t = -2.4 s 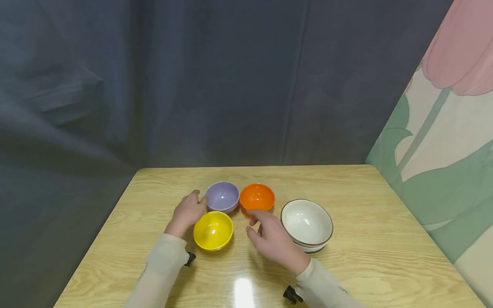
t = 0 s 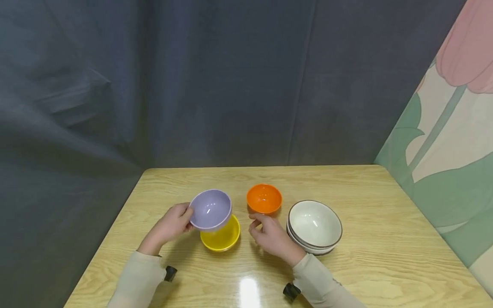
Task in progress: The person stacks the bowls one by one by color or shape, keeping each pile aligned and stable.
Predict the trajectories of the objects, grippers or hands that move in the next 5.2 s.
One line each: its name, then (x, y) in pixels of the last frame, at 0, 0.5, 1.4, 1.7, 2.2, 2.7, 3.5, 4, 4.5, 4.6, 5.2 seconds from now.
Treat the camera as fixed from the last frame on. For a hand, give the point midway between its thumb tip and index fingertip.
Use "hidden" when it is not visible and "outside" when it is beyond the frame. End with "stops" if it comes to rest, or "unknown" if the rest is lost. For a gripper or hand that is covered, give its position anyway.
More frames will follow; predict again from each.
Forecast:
purple bowl: (210, 210) (210, 220) (221, 227) (224, 227) (228, 225) stops
left hand: (200, 213) (200, 222) (211, 228) (214, 228) (218, 222) (219, 220) (218, 218) (219, 221) (219, 218) stops

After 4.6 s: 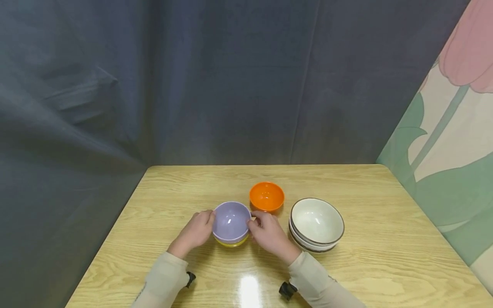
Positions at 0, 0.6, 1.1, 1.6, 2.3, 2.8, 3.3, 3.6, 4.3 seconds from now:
right hand: (253, 218) (254, 215) (255, 216) (254, 216) (254, 215) (255, 215) (255, 214) (266, 204) (266, 206)

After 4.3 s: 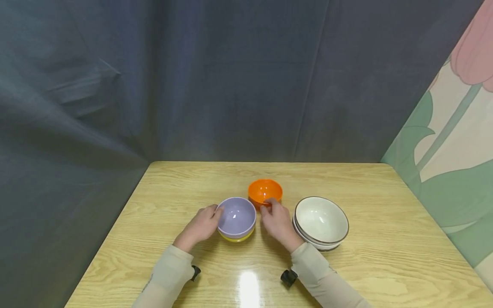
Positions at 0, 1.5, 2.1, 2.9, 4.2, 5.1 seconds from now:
orange bowl: (265, 193) (243, 200) (238, 209) (235, 215) stops
left hand: (227, 208) (225, 196) (227, 206) (227, 206) (227, 207) (234, 220)
right hand: (268, 204) (268, 195) (261, 202) (257, 209) stops

